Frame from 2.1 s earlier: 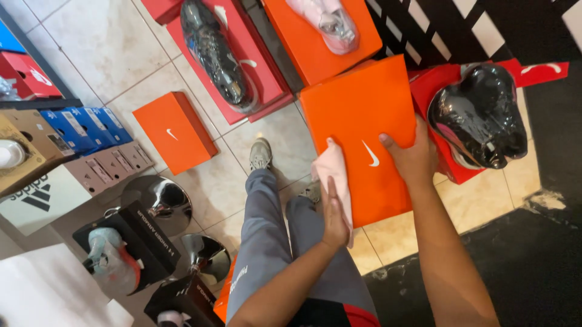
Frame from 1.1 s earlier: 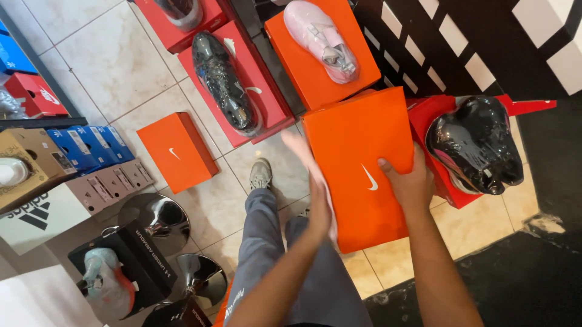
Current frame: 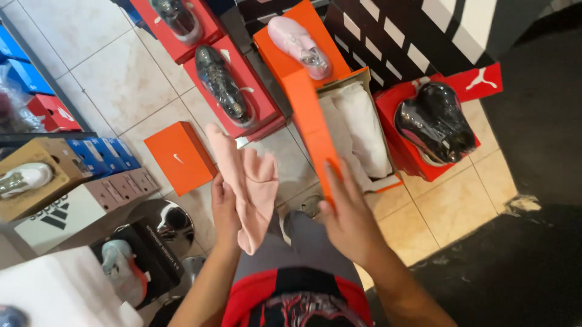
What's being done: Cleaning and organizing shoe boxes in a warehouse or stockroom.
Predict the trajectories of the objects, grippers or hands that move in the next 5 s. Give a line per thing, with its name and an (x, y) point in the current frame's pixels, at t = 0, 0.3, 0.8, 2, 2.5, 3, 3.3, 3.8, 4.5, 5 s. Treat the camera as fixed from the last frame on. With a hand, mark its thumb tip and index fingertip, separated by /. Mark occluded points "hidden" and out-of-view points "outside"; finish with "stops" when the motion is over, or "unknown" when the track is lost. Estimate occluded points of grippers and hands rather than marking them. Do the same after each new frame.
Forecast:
orange Nike shoe box: (341, 134) (313, 165) (307, 160) (314, 149) (314, 152) (317, 157) (320, 156) (322, 155) (319, 149) (318, 148)
pink cleaning cloth: (247, 186) (267, 210) (282, 181) (265, 115) (273, 112) (277, 137) (272, 123) (292, 155) (280, 126) (303, 163)
left hand: (222, 190)/(224, 177) (254, 218)/(255, 182) (247, 153)/(228, 132) (249, 159)/(227, 135) (250, 161)/(227, 136) (250, 160)/(230, 137) (253, 160)/(231, 137) (256, 162)/(233, 137) (257, 163)/(234, 139) (260, 160)/(238, 136)
right hand: (322, 206)/(323, 167) (250, 273)/(276, 196) (291, 194)/(301, 163) (248, 137)/(250, 114) (257, 131)/(260, 109) (266, 160)/(271, 133) (255, 155)/(258, 124) (275, 184)/(282, 147) (263, 163)/(271, 125) (283, 202)/(299, 160)

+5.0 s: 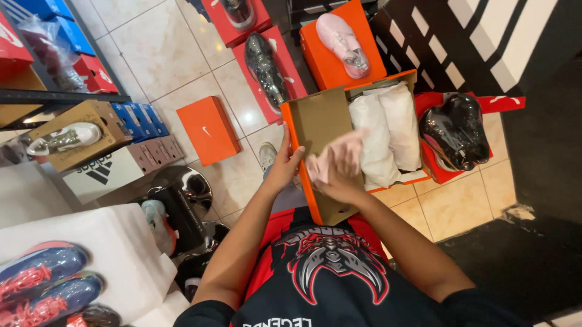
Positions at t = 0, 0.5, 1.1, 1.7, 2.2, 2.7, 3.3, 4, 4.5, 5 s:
orange Nike shoe box: (353, 145) (354, 145) (354, 145) (351, 143) (355, 144) (357, 147) (402, 139) (387, 134) (327, 175) (199, 242)
pink cleaning cloth: (335, 154) (336, 162) (326, 135) (337, 160) (328, 169) (325, 115) (439, 212) (399, 198) (387, 217) (259, 231)
left hand: (301, 149)/(284, 125) (301, 148)/(285, 122) (298, 145)/(282, 121) (297, 142)/(282, 119) (296, 144)/(281, 122) (299, 144)/(281, 122) (383, 109)/(381, 81) (373, 99)/(362, 80) (268, 175)/(249, 159) (172, 277)/(165, 272)
right hand: (314, 186)/(330, 151) (315, 180)/(332, 151) (309, 159)/(312, 133) (320, 184)/(330, 153) (314, 203)/(311, 173) (308, 140)/(312, 112) (447, 209)/(447, 192) (413, 173)/(398, 177) (384, 187)/(381, 176) (223, 225)/(224, 200)

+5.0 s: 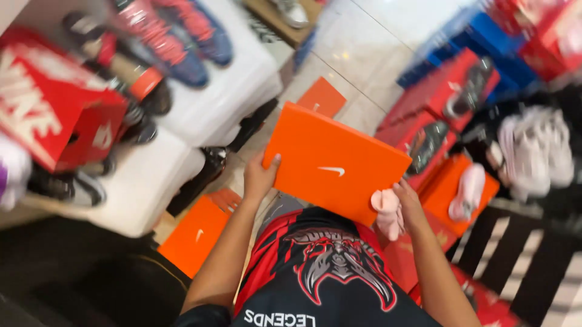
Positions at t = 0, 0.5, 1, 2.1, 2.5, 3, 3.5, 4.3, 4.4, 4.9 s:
orange Nike shoe box: (336, 164) (290, 195) (217, 240) (187, 242) (187, 242) (189, 240) (189, 240) hidden hidden hidden
pink cleaning cloth: (387, 212) (351, 191) (253, 224) (214, 226) (213, 226) (270, 193) (352, 155) (334, 112) (336, 109) (349, 98)
left hand: (282, 154)/(272, 143) (249, 224)/(243, 223) (190, 274)/(192, 272) (168, 274)/(174, 271) (170, 277)/(175, 274) (189, 242)/(178, 242) (295, 182)/(293, 176) (299, 130)/(290, 137) (301, 117)/(291, 129) (305, 100)/(296, 104)
right hand: (386, 181)/(385, 170) (329, 176)/(326, 170) (234, 218)/(237, 206) (203, 219)/(206, 206) (202, 219)/(207, 206) (270, 185)/(275, 178) (352, 150)/(357, 146) (339, 114)/(339, 109) (342, 106)/(346, 98) (354, 92)/(356, 88)

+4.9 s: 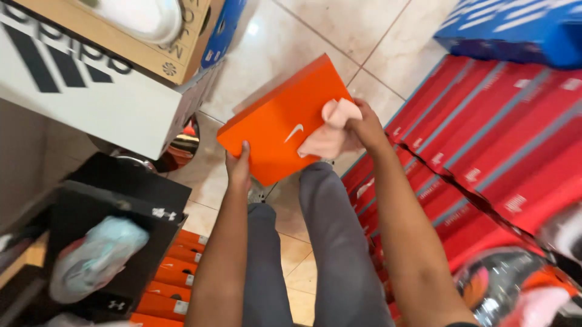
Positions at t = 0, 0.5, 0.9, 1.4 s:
pink cleaning cloth: (333, 130) outside outside outside
orange Nike shoe box: (289, 124) outside outside outside
left hand: (248, 139)/(235, 136) outside/(266, 305) outside outside
right hand: (341, 124)/(346, 100) outside outside outside

